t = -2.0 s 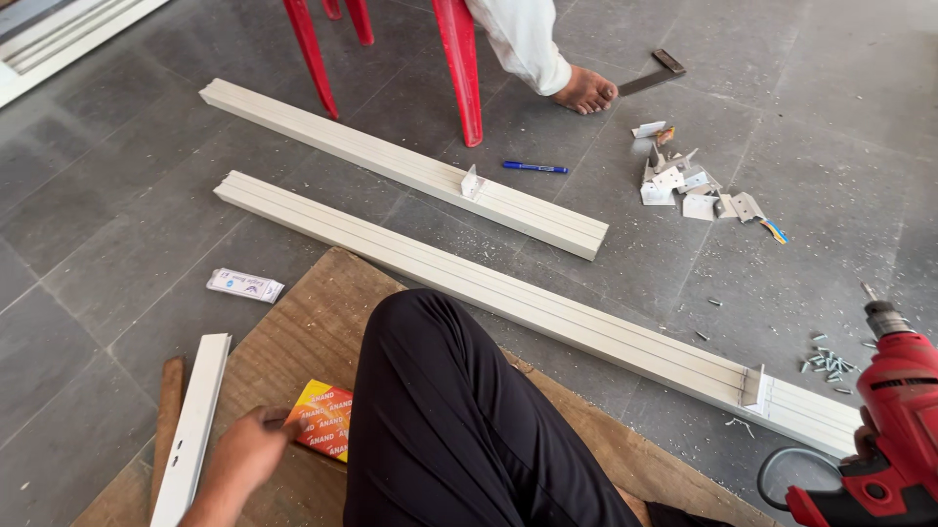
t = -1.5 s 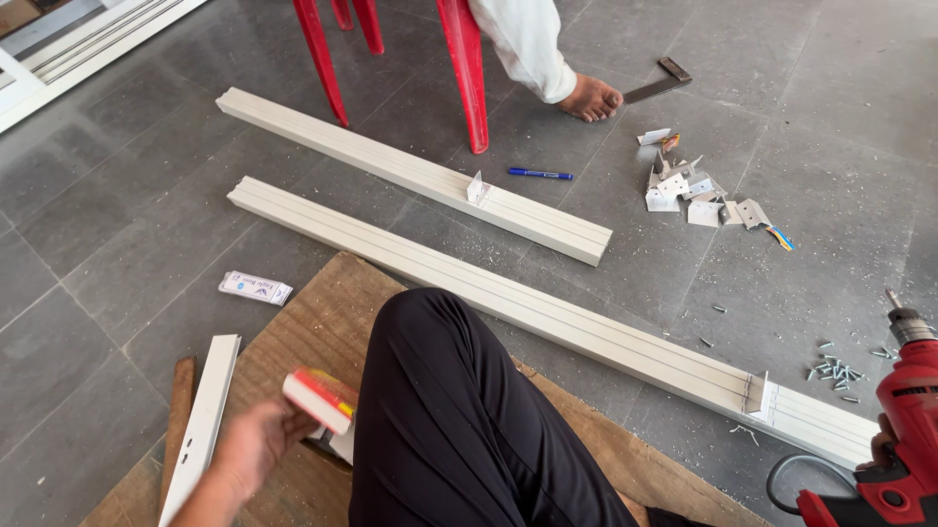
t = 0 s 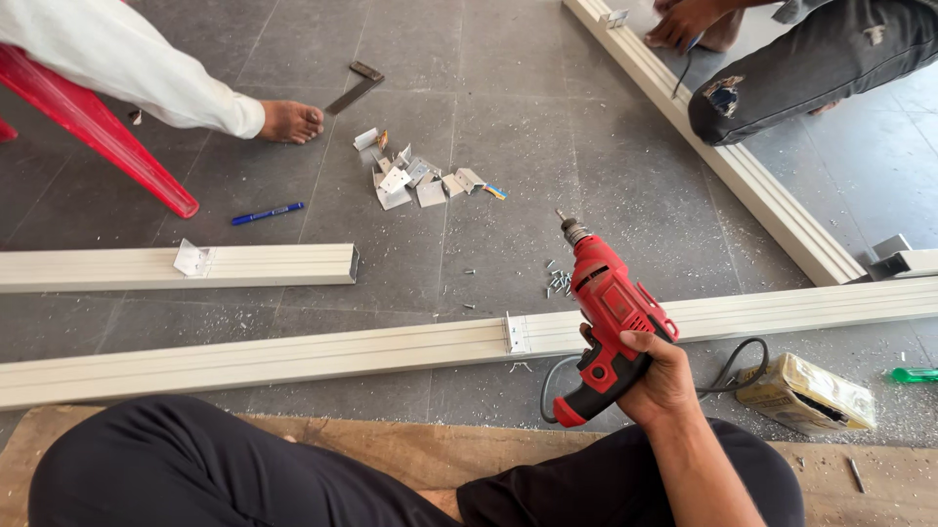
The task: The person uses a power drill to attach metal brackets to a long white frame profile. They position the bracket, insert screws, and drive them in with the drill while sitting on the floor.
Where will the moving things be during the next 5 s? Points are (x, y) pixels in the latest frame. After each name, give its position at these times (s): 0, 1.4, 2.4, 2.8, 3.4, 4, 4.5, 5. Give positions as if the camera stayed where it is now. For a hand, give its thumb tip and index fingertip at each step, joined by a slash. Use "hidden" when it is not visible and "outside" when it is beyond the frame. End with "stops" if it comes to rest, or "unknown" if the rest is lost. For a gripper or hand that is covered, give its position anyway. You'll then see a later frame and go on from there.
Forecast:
red power drill: (613, 310) (628, 303) (612, 311) (600, 307) (591, 315) (595, 317) (627, 295) (679, 298)
small metal screw: hidden hidden hidden (483, 275) (485, 263) (487, 259) (524, 211) (548, 230)
left hand: (194, 488)/(178, 479) outside (486, 283)/(491, 279) (475, 268)/(475, 273) (466, 263)/(473, 266) (476, 253)/(481, 263) (530, 338)/(517, 282) (540, 356)/(524, 306)
right hand: (630, 339)/(617, 300) (643, 331)/(639, 290) (634, 324)/(606, 296) (626, 321)/(594, 304) (620, 335)/(586, 307) (623, 335)/(587, 324) (661, 320)/(622, 299) (719, 321)/(686, 292)

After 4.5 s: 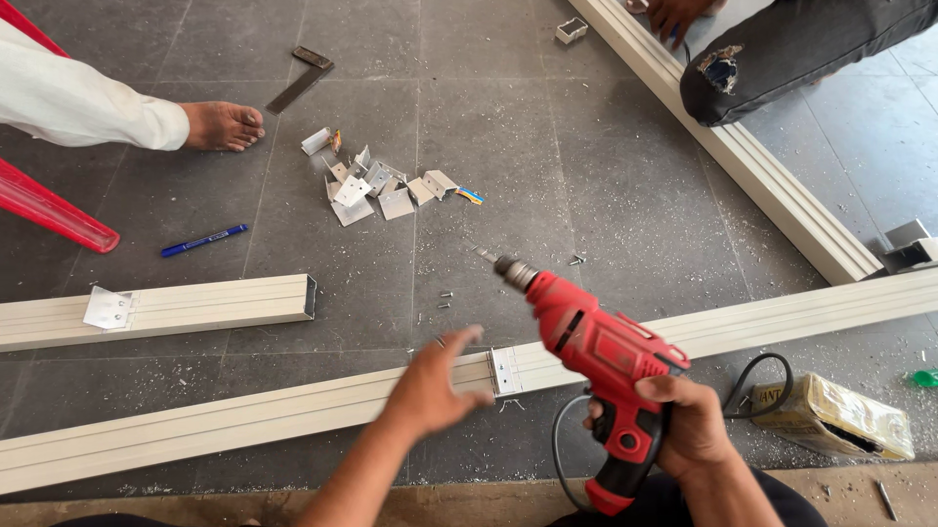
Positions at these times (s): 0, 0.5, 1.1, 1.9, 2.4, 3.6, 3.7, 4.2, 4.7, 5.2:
red power drill: (604, 348) (666, 349) (618, 382) (543, 380) (523, 368) (525, 385) (521, 379) (527, 380) (532, 374) (554, 316)
small metal screw: (475, 249) (507, 265) hidden hidden hidden hidden hidden hidden hidden hidden
left hand: (495, 393)/(477, 322) (509, 408)/(487, 347) (508, 408)/(489, 349) (506, 409)/(489, 352) (505, 408)/(488, 351) (505, 407)/(488, 352) (505, 408)/(488, 352) (507, 409)/(487, 345) (506, 400)/(488, 342) (494, 394)/(481, 335)
right hand: (646, 388)/(598, 349) (716, 389)/(673, 335) (640, 415)/(617, 356) (561, 421)/(544, 353) (545, 410)/(531, 362) (552, 427)/(537, 363) (547, 427)/(535, 363) (538, 419)/(545, 374) (535, 420)/(536, 349) (576, 358)/(558, 290)

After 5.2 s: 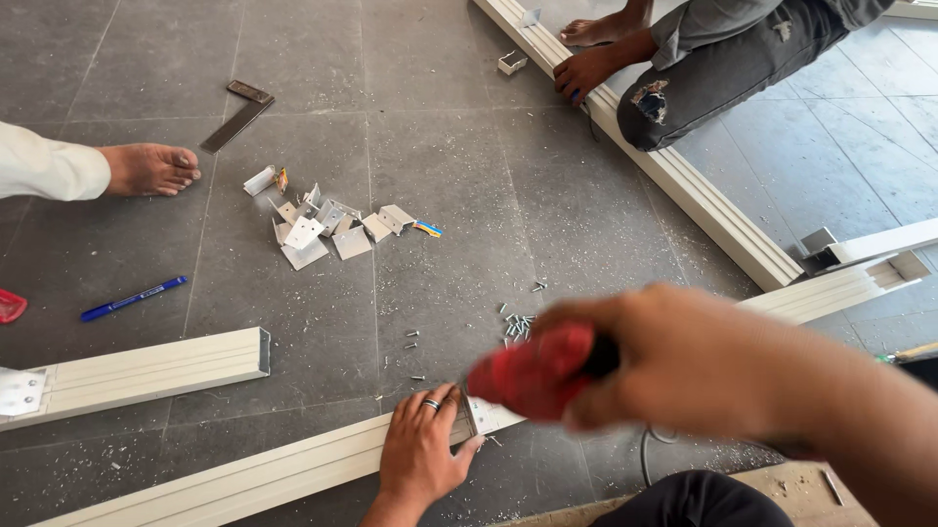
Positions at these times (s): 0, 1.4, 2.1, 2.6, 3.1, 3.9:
red power drill: (545, 373) (583, 371) (616, 443) (611, 446) (634, 434) (621, 452)
left hand: (473, 437)/(454, 377) (430, 384)/(431, 377) (428, 388)/(439, 381) (437, 389)/(452, 391) (439, 396)/(445, 393) (449, 412)/(447, 405)
right hand: (576, 419)/(543, 342) (601, 387)/(586, 357) (649, 473)/(627, 407) (635, 472)/(614, 409) (659, 457)/(637, 413) (665, 494)/(630, 415)

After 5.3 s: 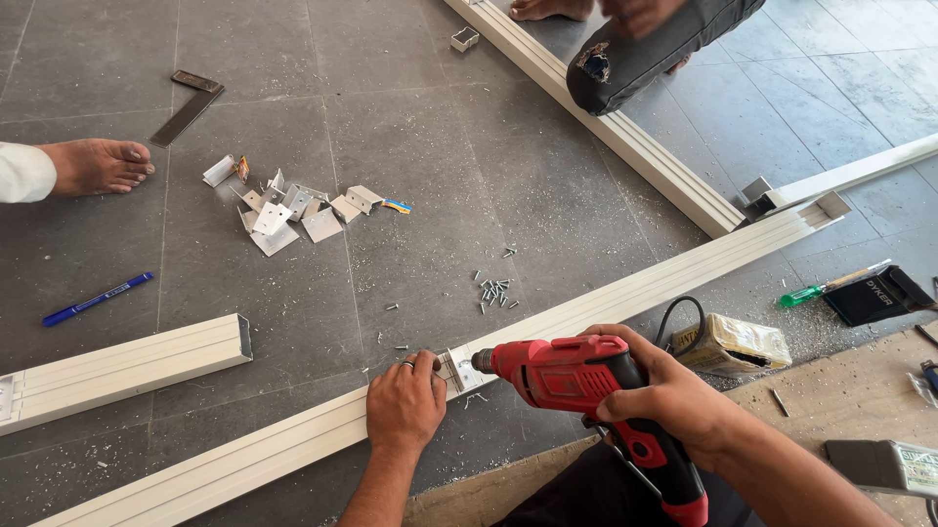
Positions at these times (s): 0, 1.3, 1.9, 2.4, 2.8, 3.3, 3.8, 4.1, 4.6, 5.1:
red power drill: (575, 378) (506, 368) (498, 357) (585, 342) (577, 333) (554, 323) (534, 338) (543, 356) (544, 370) (582, 327)
left hand: (432, 374)/(427, 364) (432, 372)/(426, 368) (431, 370)/(430, 367) (433, 346)/(434, 346) (435, 324)/(438, 313) (370, 288)/(385, 279) (376, 280)/(392, 281) (384, 280)/(401, 281) (394, 292)/(406, 285) (479, 400)/(444, 339)
right hand: (602, 410)/(580, 338) (515, 404)/(506, 312) (497, 388)/(498, 326) (590, 334)/(588, 316) (609, 325)/(587, 327) (584, 335)/(557, 333) (561, 349)/(540, 347) (586, 369)/(530, 325) (578, 365)/(537, 357) (596, 353)/(581, 295)

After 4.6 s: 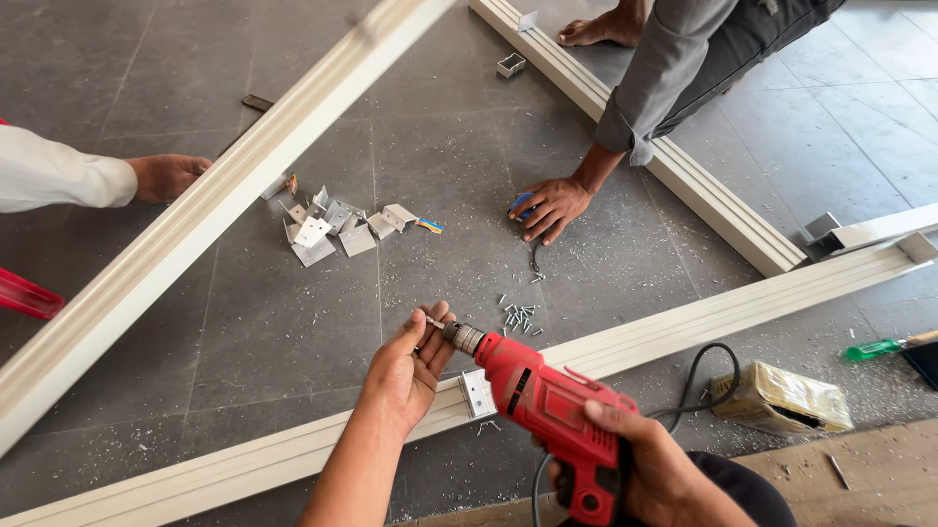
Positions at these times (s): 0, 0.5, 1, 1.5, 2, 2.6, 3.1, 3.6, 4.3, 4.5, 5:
red power drill: (557, 410) (597, 370) (558, 373) (527, 379) (504, 386) (515, 380) (531, 379) (616, 354) (603, 334) (599, 334) (575, 339)
left hand: (417, 313)/(431, 307) (495, 431)/(465, 364) (493, 428)/(467, 370) (494, 427)/(467, 369) (491, 425)/(468, 369) (490, 425)/(467, 368) (492, 424)/(468, 366) (477, 387)/(474, 373) (490, 376)/(483, 363) (459, 344)/(454, 335) (419, 331)/(415, 318)
right hand: (590, 410)/(554, 395) (608, 401)/(602, 335) (570, 410)/(550, 338) (545, 423)/(530, 349) (537, 424)/(510, 362) (537, 419)/(519, 363) (532, 403)/(531, 371) (618, 359)/(615, 344) (620, 340)/(596, 336) (617, 341)/(592, 338) (594, 350)/(572, 346)

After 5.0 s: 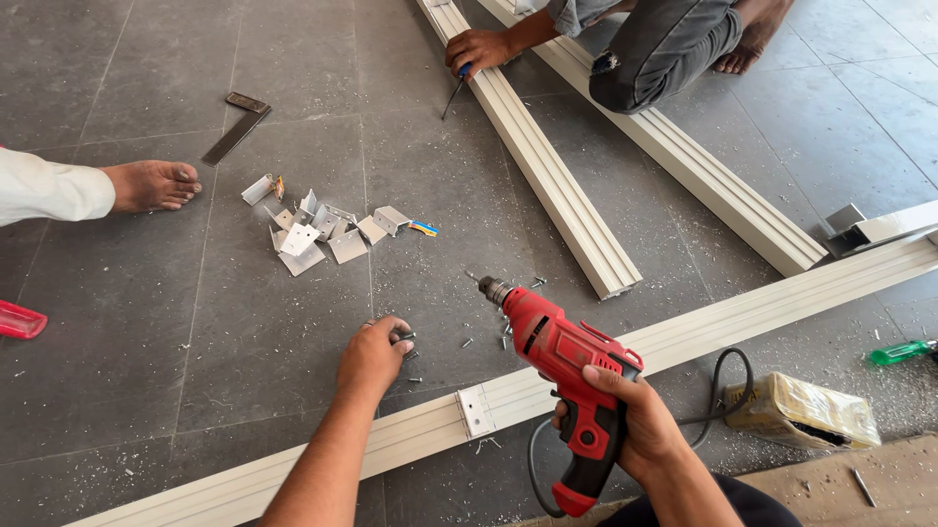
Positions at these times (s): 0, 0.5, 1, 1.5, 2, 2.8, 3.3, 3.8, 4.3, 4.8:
red power drill: (569, 356) (543, 381) (537, 389) (553, 427) (606, 446) (563, 416) (507, 411) (489, 413) (497, 398) (627, 364)
small metal screw: (406, 337) (408, 316) (407, 326) (407, 330) (456, 348) hidden hidden hidden hidden hidden
left hand: (408, 346)/(403, 332) (402, 323)/(410, 318) (396, 329)/(407, 325) (395, 325)/(406, 329) (447, 339)/(459, 342) (472, 450)/(478, 394) (493, 450)/(464, 380) (493, 442)/(461, 384) (470, 436)/(456, 377) (420, 359)/(417, 352)
right hand: (590, 368)/(566, 361) (564, 400)/(548, 374) (562, 411)/(545, 376) (608, 466)/(550, 380) (668, 493)/(599, 420) (556, 417)/(542, 386) (530, 460)/(532, 398) (513, 459)/(517, 399) (524, 438)/(521, 377) (646, 398)/(626, 365)

